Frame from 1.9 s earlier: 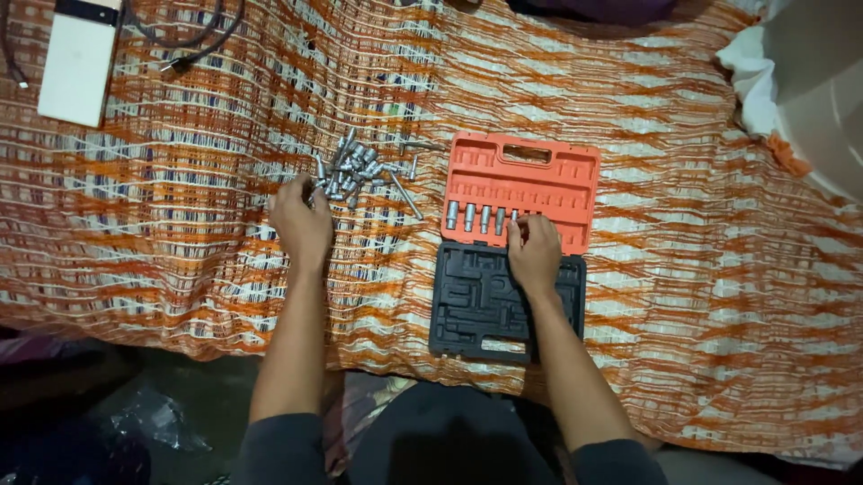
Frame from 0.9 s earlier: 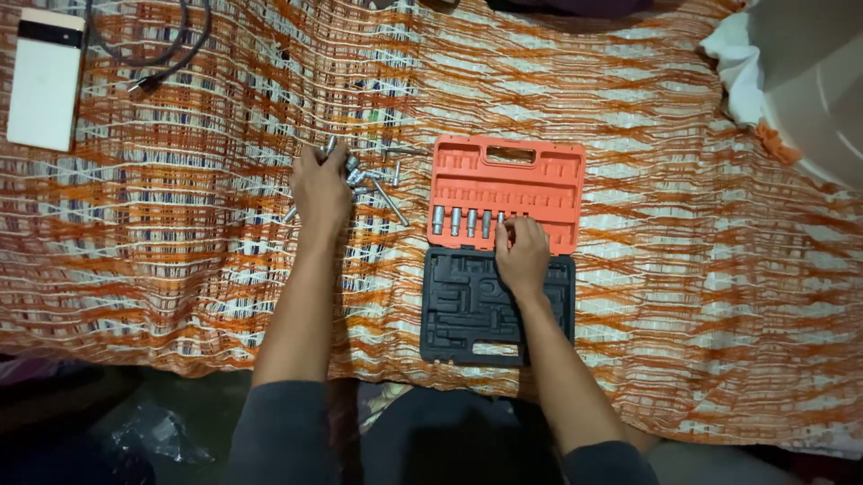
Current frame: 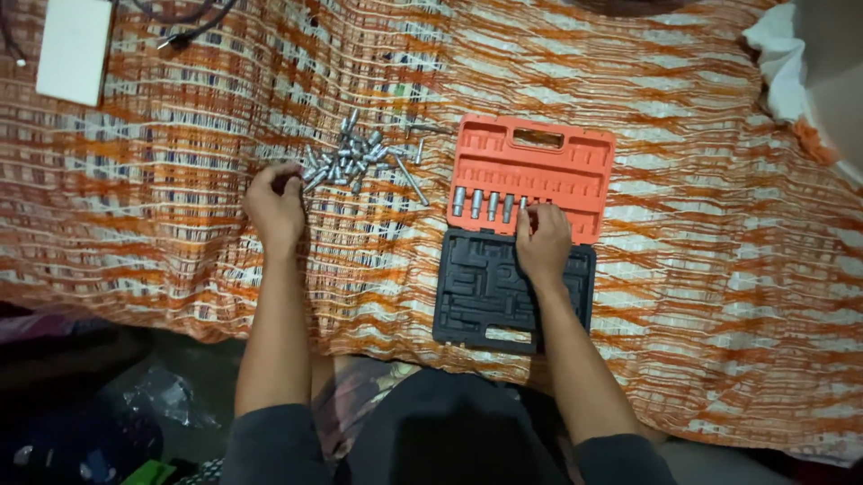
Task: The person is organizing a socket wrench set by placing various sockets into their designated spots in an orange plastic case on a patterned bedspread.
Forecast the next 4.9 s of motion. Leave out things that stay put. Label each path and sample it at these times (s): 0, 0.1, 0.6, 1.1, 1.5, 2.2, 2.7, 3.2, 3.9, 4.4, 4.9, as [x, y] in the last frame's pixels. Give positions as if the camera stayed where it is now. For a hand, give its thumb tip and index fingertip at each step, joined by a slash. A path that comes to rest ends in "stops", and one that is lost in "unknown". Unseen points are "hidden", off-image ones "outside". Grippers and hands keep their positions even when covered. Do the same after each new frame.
slim deep chrome socket: [314, 181] [313, 180] [312, 182] [354, 198] [491, 227] [558, 225] [543, 207] [535, 208] [528, 209] [529, 209] [536, 214]
left hand: [295, 179]/[293, 167] [295, 184]/[293, 173] [307, 196]/[299, 180] [332, 202]/[317, 182] [472, 240]/[462, 219] [483, 253]/[475, 229] [448, 236]/[439, 212] [447, 232]/[440, 205] [452, 214]/[438, 204] [446, 216]/[443, 211] [446, 214]/[443, 212]
right hand: [523, 211]/[528, 214] [524, 212]/[529, 214] [564, 212]/[569, 203] [542, 230]/[545, 220] [498, 245]/[507, 217] [556, 228]/[567, 212] [543, 207]/[547, 192] [535, 206]/[539, 194] [524, 204]/[545, 195] [535, 197]/[546, 192] [537, 208]/[544, 204]

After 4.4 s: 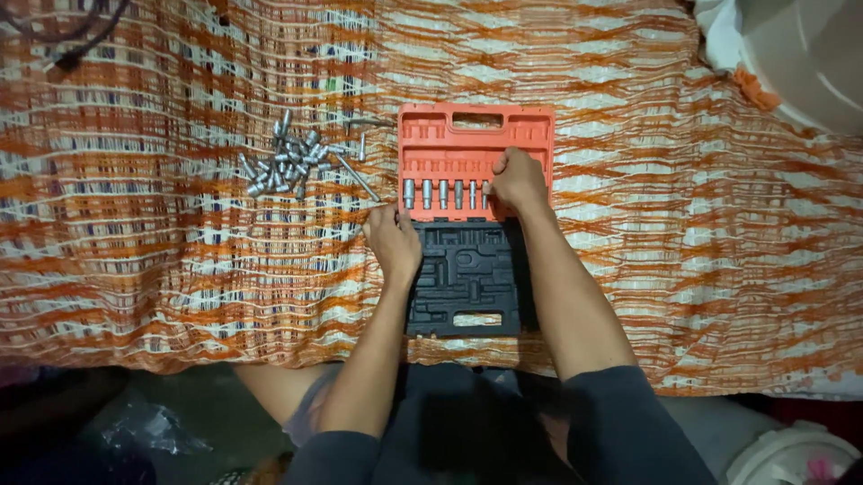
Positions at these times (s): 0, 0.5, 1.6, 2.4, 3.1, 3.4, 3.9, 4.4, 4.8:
slim deep chrome socket: [485, 194] [490, 200] [506, 195] [485, 196] stops
left hand: [403, 212]/[401, 207] [404, 210]/[401, 208] [406, 211]/[402, 205] [405, 211]/[403, 208] [404, 210]/[402, 206] [403, 212]/[402, 206] [404, 213]/[401, 203] [381, 243]/[375, 227] [301, 225]/[293, 211]
right hand: [492, 181]/[502, 175] [493, 193]/[499, 188] [506, 204]/[509, 181] [487, 196]/[495, 178] [487, 203]/[498, 195] [483, 204]/[496, 197] [501, 195]/[497, 188] [478, 212]/[481, 195] [498, 195]/[497, 185]

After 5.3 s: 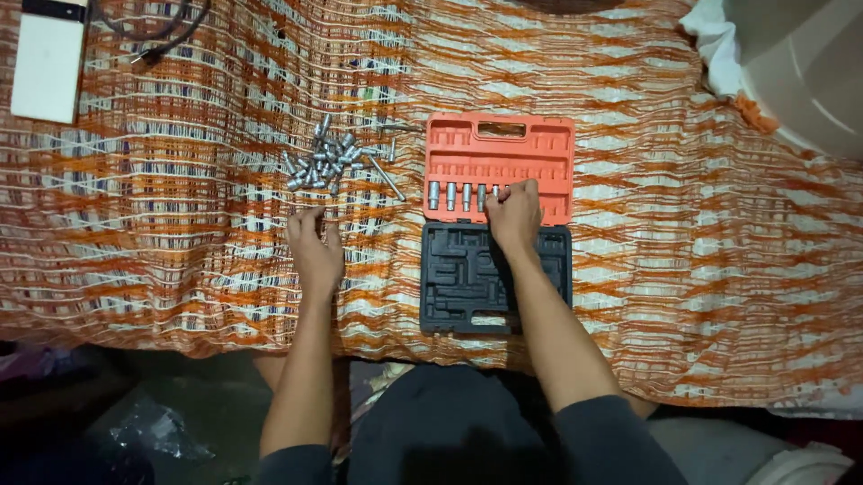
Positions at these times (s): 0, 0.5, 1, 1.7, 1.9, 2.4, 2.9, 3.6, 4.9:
left hand: [333, 227]/[321, 211] [331, 227]/[321, 212] [331, 227]/[320, 211] [286, 196]/[280, 184] [288, 198]/[274, 181] [296, 198]/[289, 191] [325, 155]/[321, 148] [313, 146]/[308, 137] [362, 200]/[338, 177]
right hand: [491, 196]/[503, 200] [497, 196]/[503, 190] [504, 208]/[495, 197] [490, 209]/[489, 189] [467, 212]/[466, 192] [439, 222]/[435, 201] [448, 232]/[444, 213] [540, 235]/[545, 224] [532, 242]/[534, 227]

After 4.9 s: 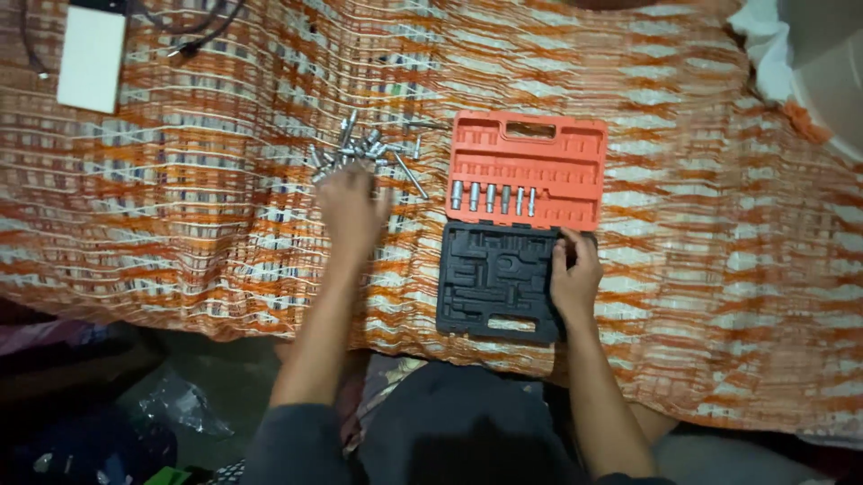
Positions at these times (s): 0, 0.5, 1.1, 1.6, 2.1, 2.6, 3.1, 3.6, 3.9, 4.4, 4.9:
thin chrome socket: [417, 147] [417, 147] [471, 195] [522, 239] [548, 229] [550, 196] [544, 198] stops
left hand: [389, 193]/[367, 169] [422, 220]/[415, 192] [432, 150]/[427, 149] [516, 237]/[522, 230] [545, 230]/[544, 200] [458, 202]/[451, 185] [451, 204]/[442, 189] [457, 203]/[448, 184] [457, 204]/[449, 184] [456, 203]/[446, 190] [453, 203]/[450, 200]
right hand: [560, 245]/[563, 230] [430, 222]/[423, 198] [540, 255]/[542, 237] [561, 240]/[566, 215] [542, 243]/[551, 238] [552, 205]/[555, 183] [543, 210]/[552, 191] [546, 207]/[554, 191] [546, 202]/[547, 184] [546, 193]/[548, 189] [553, 182]/[549, 196]

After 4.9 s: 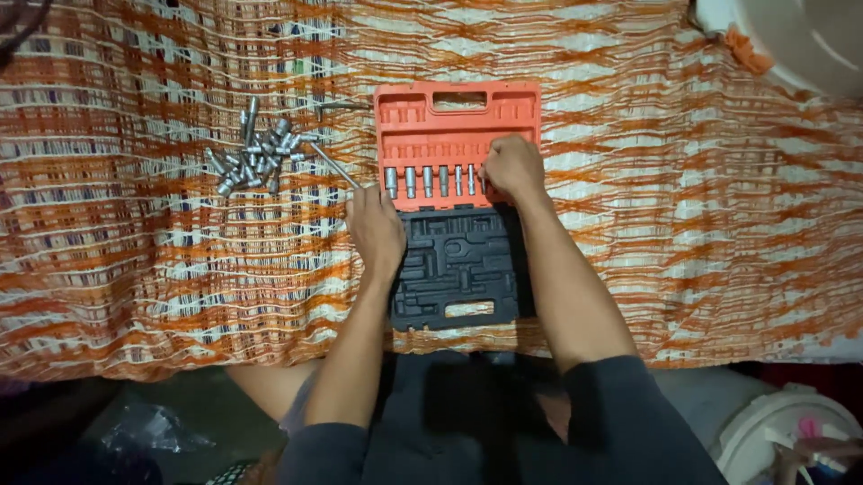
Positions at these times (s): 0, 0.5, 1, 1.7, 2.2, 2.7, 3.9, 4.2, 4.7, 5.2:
left hand: [387, 196]/[384, 192] [386, 194]/[380, 191] [374, 240]/[368, 223] [258, 217]/[246, 203] [238, 177]/[215, 163] [237, 183]/[216, 157] [239, 206]/[222, 179] [244, 201]/[226, 183] [251, 190]/[240, 186] [431, 223]/[416, 185]
right hand: [492, 156]/[489, 172] [480, 179]/[511, 166] [475, 205]/[490, 191] [484, 197]/[491, 183] [422, 237]/[427, 217] [427, 238]/[432, 221] [428, 248]/[431, 230] [429, 248]/[432, 230] [431, 245]/[436, 227] [460, 242]/[463, 213]

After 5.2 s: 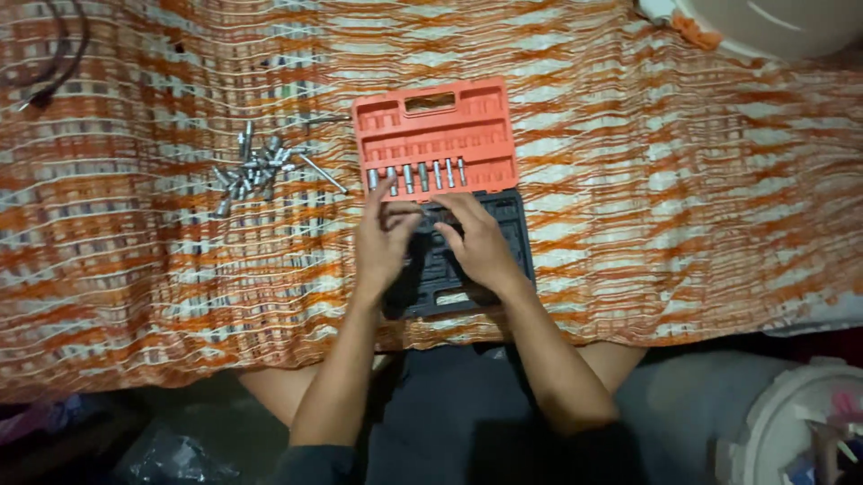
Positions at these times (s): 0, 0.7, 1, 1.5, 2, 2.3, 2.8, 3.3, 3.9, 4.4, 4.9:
small short chrome socket: [417, 216] [461, 218] [478, 194] [474, 179] stops
small short chrome socket: hidden hidden hidden hidden hidden hidden hidden hidden [435, 217] [464, 224] [492, 173]
left hand: [411, 214]/[394, 180] [453, 212]/[434, 171] [430, 219]/[412, 183] [379, 216]/[360, 199] [385, 210]/[362, 190] [384, 214]/[362, 192] [384, 212]/[362, 193] [280, 200]/[269, 197] [429, 219]/[435, 214] [456, 222]/[465, 222] [391, 219]/[392, 209]
right hand: [438, 225]/[437, 197] [462, 231]/[460, 203] [478, 206]/[481, 178] [481, 184]/[471, 163] [478, 181]/[480, 173] [474, 187]/[484, 180] [480, 187]/[484, 184] [477, 188]/[485, 186] [440, 230]/[442, 201] [465, 233]/[469, 198] [491, 184]/[496, 159]

